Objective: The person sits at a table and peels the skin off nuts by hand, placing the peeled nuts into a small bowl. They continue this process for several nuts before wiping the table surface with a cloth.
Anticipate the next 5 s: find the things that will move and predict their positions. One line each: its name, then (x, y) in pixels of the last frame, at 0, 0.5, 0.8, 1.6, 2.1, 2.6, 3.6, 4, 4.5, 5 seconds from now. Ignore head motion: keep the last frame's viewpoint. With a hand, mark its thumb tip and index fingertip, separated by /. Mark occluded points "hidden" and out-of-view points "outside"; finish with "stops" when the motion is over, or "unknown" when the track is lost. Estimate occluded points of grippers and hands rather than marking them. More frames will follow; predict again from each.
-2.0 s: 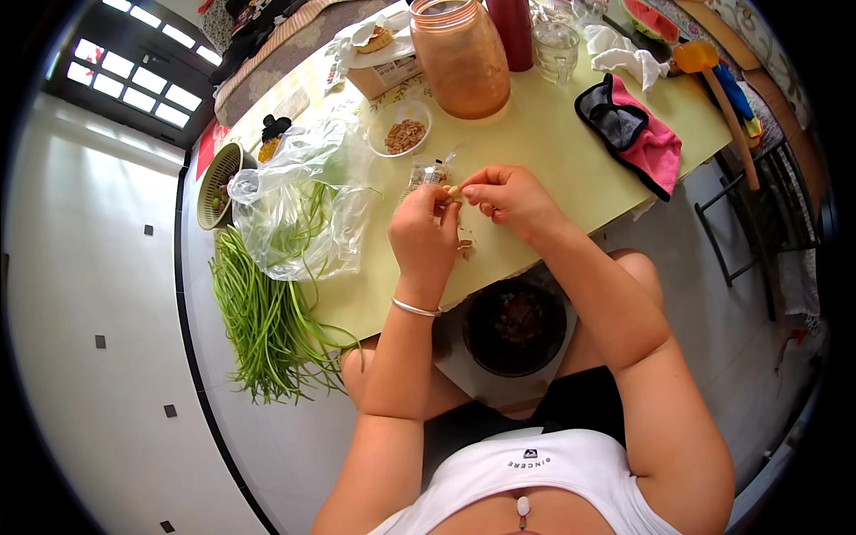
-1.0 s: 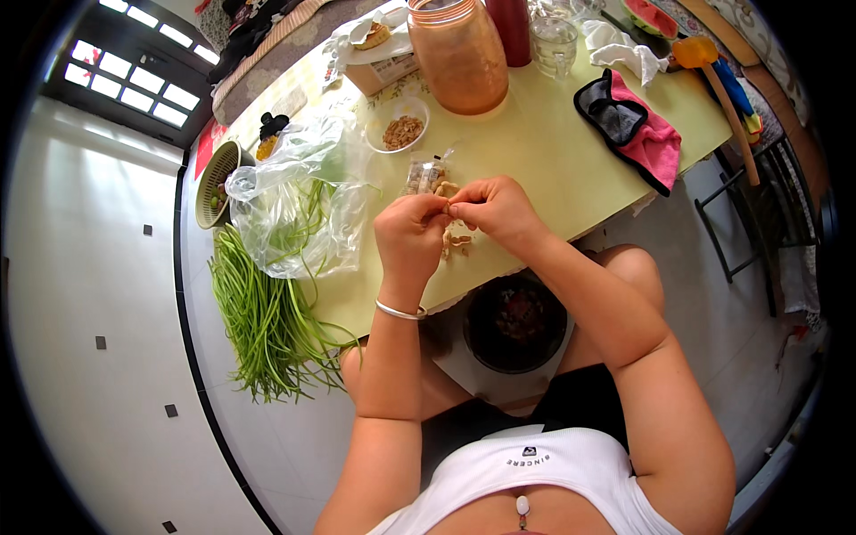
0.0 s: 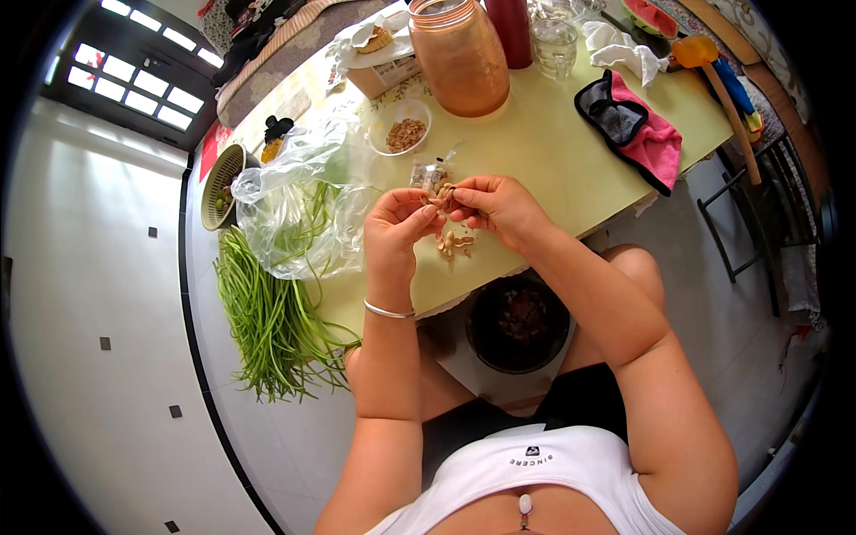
peanut in its shell: hidden hidden hidden hidden hidden (451, 192) (453, 207) (440, 201) (440, 202) (448, 220)
handful of peanut kernels: hidden hidden hidden (467, 218) (499, 185) hidden hidden hidden hidden hidden
left hand: (431, 207)/(425, 195) (445, 208)/(434, 200) (445, 208)/(436, 203) (442, 212)/(439, 206) (442, 214)/(442, 201) (450, 203)/(445, 187) (445, 217)/(449, 205) (437, 209)/(435, 197) (430, 204)/(424, 199) (452, 221)/(444, 214)
right hand: (458, 191)/(451, 196) (463, 201)/(444, 197) (463, 201)/(445, 199) (457, 199)/(447, 204) (485, 162)/(474, 170) (460, 198)/(458, 198) (459, 215)/(459, 218) (452, 200)/(451, 207) (450, 201)/(442, 199) (476, 164)/(472, 167)

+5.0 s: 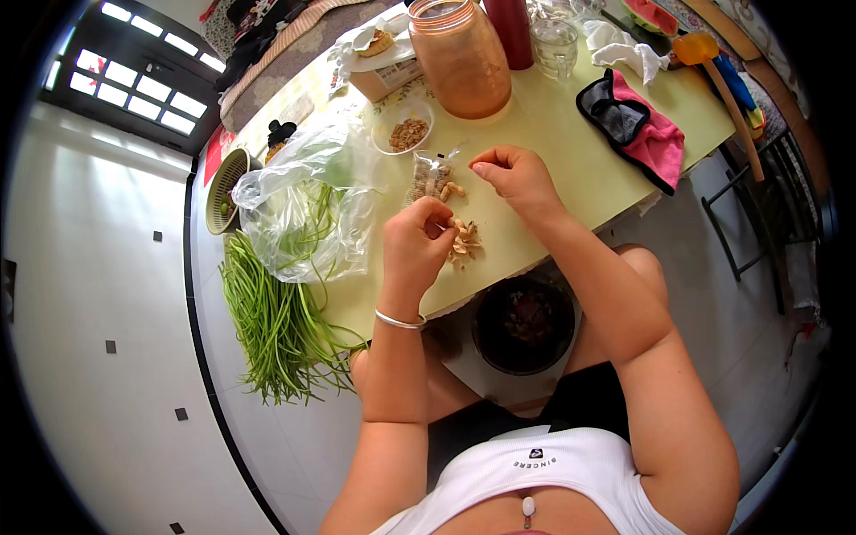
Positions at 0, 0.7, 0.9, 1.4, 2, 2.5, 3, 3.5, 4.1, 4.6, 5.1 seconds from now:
handful of peanut kernels: hidden hidden hidden hidden hidden hidden hidden hidden hidden (473, 214) (499, 172)
left hand: (455, 223)/(447, 216) (441, 205)/(440, 192) (444, 206)/(444, 193) (440, 216)/(438, 201) (442, 218)/(440, 207) (447, 216)/(441, 197) (447, 220)/(441, 205) (441, 216)/(439, 205) (428, 206)/(428, 194) (450, 213)/(450, 197) (446, 214)/(439, 200)
right hand: (478, 166)/(475, 169) (454, 206)/(449, 208) (454, 200)/(450, 201) (445, 206)/(444, 206) (445, 212)/(446, 217) (450, 208)/(450, 211) (450, 211)/(450, 214) (447, 210)/(448, 215) (454, 195)/(449, 197) (459, 187)/(455, 205) (489, 149)/(474, 160)

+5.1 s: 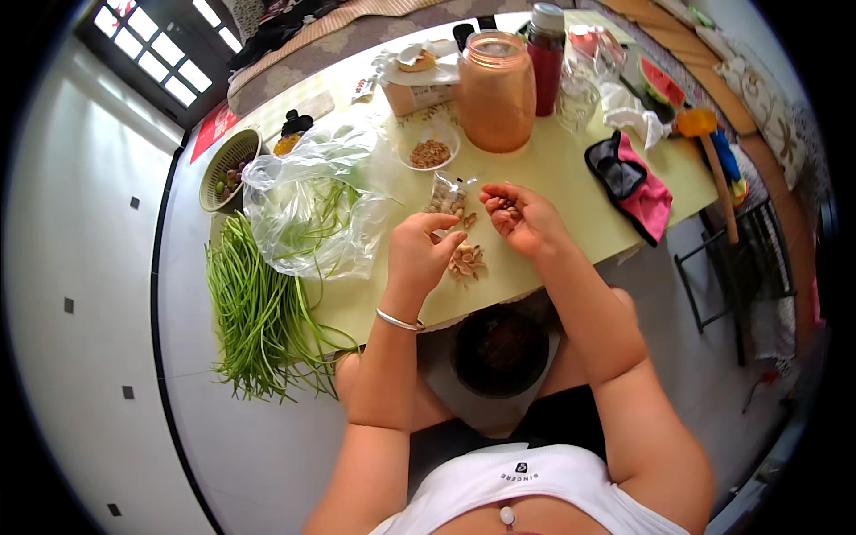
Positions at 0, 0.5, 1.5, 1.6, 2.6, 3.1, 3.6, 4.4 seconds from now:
handful of peanut kernels: (508, 206) (437, 139) hidden hidden hidden hidden hidden hidden
left hand: (456, 235)/(451, 222) (436, 223)/(431, 214) (414, 214)/(414, 215) (414, 214)/(414, 216) (460, 221)/(458, 213) (452, 228)/(449, 217) (453, 221)/(454, 216) (455, 233)/(456, 219)
right hand: (504, 184)/(487, 191) (428, 119)/(428, 127) (431, 158)/(433, 154) (430, 155)/(431, 151) (552, 448)/(526, 448) (492, 219)/(480, 209) (469, 224)/(465, 222) (468, 225)/(462, 225)

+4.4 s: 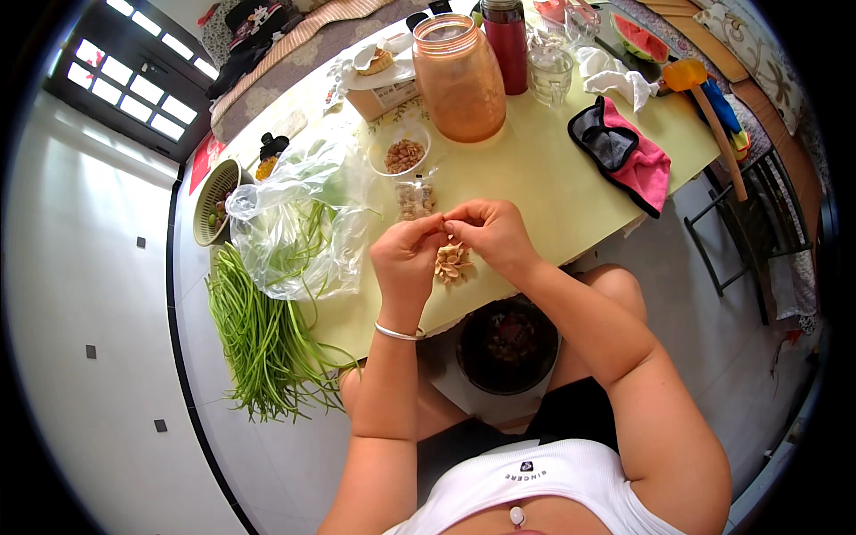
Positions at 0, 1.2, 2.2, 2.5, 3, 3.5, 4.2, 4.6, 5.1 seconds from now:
small clear plastic peanut packet: (416, 198) (416, 198) (416, 198) (416, 203) (437, 198) (403, 215) (403, 216) (403, 211) (405, 232)
left hand: (437, 233)/(436, 219) (430, 223)/(427, 210) (424, 231)/(412, 211) (417, 233)/(391, 202) (410, 222)/(407, 211) (382, 229)/(377, 219) (410, 232)/(396, 214) (390, 225)/(382, 221) (380, 244)/(379, 237)
right hand: (449, 223)/(444, 224) (462, 213)/(449, 208) (470, 194)/(463, 197) (455, 201)/(451, 205) (477, 197)/(468, 197) (485, 202)/(472, 201) (485, 193)/(474, 197) (489, 203)/(488, 204) (494, 194)/(493, 194)

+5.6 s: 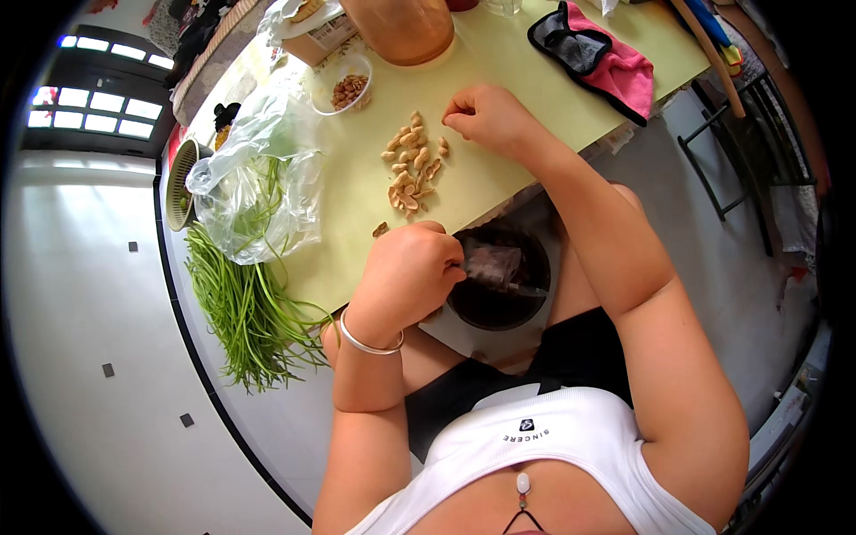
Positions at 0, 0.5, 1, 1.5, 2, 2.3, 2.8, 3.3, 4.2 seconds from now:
left hand: (454, 270)/(457, 259) (400, 202)/(400, 186) (397, 173)/(393, 162) (395, 172)/(387, 153) (397, 171)/(388, 156) (398, 174)/(390, 163) stops
right hand: (450, 119)/(451, 121) (446, 143)/(445, 147) (427, 137)/(422, 143) (398, 159)/(399, 163) (399, 163)/(398, 166) (401, 165)/(402, 169) (409, 170)/(410, 177) stops

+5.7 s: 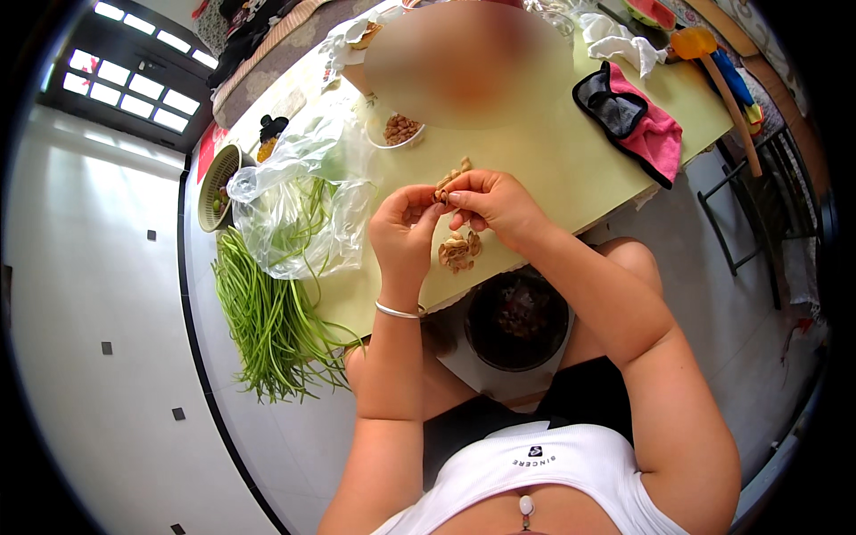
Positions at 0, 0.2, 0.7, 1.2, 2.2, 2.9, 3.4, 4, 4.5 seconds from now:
peanut in its shell: (441, 197) (442, 196) (450, 198) (461, 200) hidden hidden hidden hidden hidden
peanut in its shell: hidden hidden hidden hidden (447, 195) (448, 205) (443, 210) (443, 212) (444, 199)
left hand: (440, 203)/(432, 190) (443, 205)/(439, 191) (435, 204)/(432, 196) (434, 210)/(423, 208) (445, 205)/(442, 187) (443, 217)/(445, 205) (440, 217)/(439, 205) (443, 218)/(438, 207) (431, 206)/(430, 191)
right hand: (451, 194)/(445, 197) (451, 195)/(442, 198) (456, 193)/(440, 192) (462, 197)/(446, 196) (455, 193)/(454, 199) (454, 207)/(454, 216) (451, 208)/(451, 215) (451, 211)/(454, 218) (458, 197)/(456, 198)

